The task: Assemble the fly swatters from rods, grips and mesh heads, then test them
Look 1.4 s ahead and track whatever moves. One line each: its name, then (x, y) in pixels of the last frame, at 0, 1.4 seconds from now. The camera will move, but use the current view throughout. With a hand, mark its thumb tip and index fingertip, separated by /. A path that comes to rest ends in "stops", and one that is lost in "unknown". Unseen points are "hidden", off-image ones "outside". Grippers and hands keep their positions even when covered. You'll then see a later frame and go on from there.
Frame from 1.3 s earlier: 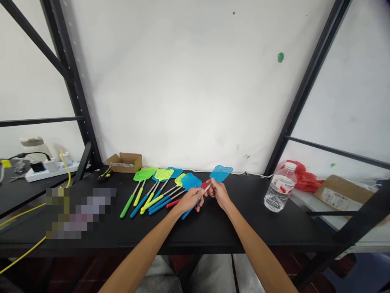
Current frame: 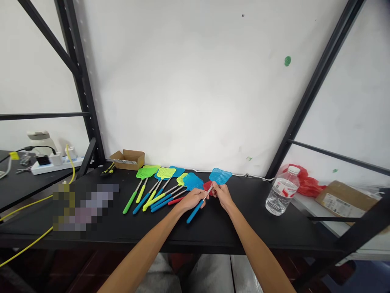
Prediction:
blue telescopic fly swatter: (210, 190) (208, 199)

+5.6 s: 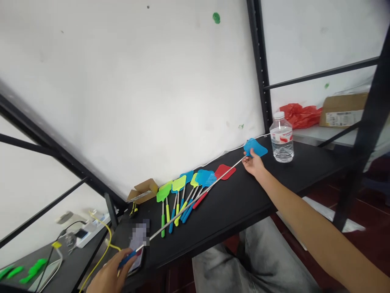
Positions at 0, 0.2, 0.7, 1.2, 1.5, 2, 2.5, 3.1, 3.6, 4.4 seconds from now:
blue telescopic fly swatter: (201, 196) (195, 191) (194, 175) (194, 179) (188, 183) (188, 186) (189, 186) (198, 184) (196, 176) (205, 130)
left hand: (130, 259)/(130, 254) (122, 244)/(118, 242) (142, 197)/(119, 204) (152, 198)/(150, 194) (160, 197)/(165, 196) (163, 197)/(167, 197) (173, 192)/(178, 190) (161, 201)/(167, 200) (169, 195)/(179, 197) (183, 197)/(187, 201)
right hand: (250, 148)/(249, 152) (251, 148)/(248, 151) (239, 152)/(238, 152) (235, 155)/(233, 154) (232, 157)/(229, 157) (245, 151)/(238, 151) (237, 153)/(233, 154) (247, 150)/(244, 154) (223, 149)/(221, 153) (193, 77)/(196, 97)

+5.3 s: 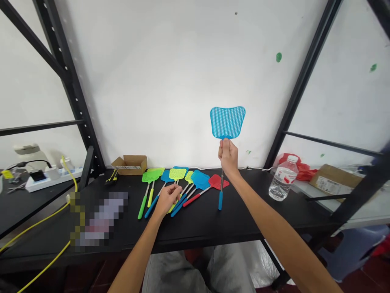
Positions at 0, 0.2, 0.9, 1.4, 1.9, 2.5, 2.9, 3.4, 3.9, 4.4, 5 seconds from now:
blue telescopic fly swatter: (224, 159) (228, 159) (226, 175) (226, 172) (242, 179) (240, 184) (242, 187) stops
red telescopic fly swatter: (206, 190) (206, 190) (206, 190) (206, 190) (206, 190) (196, 183) (198, 174) (203, 176) (210, 183) (204, 195) (207, 200)
left hand: (182, 186)/(183, 193) (182, 187)/(183, 193) (182, 187)/(183, 195) (184, 190)/(184, 197) (189, 202)/(186, 202) (182, 194)/(179, 196) (179, 189)/(179, 196) (184, 193)/(184, 200) (204, 198)/(203, 202) (212, 183)/(209, 193) (214, 194)/(208, 202)
right hand: (228, 136)/(223, 148) (231, 145)/(226, 155) (227, 173)/(220, 179) (230, 187)/(228, 188) (249, 191)/(248, 188) (248, 193)/(248, 190) (235, 189)/(229, 186) (214, 173)/(210, 174) (218, 171)/(212, 177) (211, 175)/(209, 185) (223, 171)/(218, 179)

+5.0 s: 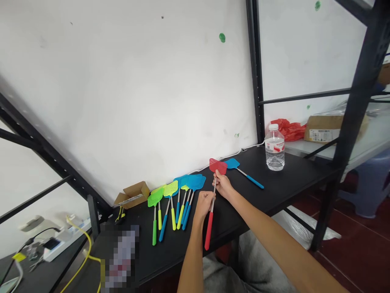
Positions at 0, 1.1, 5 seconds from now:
red telescopic fly swatter: (213, 199) (210, 198) (218, 170)
right hand: (215, 168)/(214, 176) (203, 185)/(206, 193) (212, 178)/(219, 193)

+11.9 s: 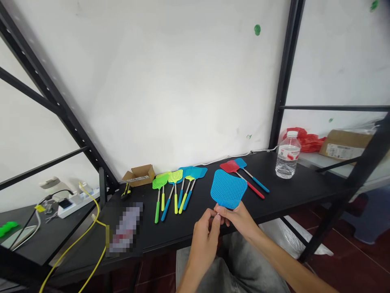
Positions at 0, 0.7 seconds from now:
blue telescopic fly swatter: (218, 213) (232, 205)
left hand: (221, 215)/(224, 224) (226, 222)/(226, 235)
right hand: (217, 206)/(217, 211) (239, 181)/(241, 185)

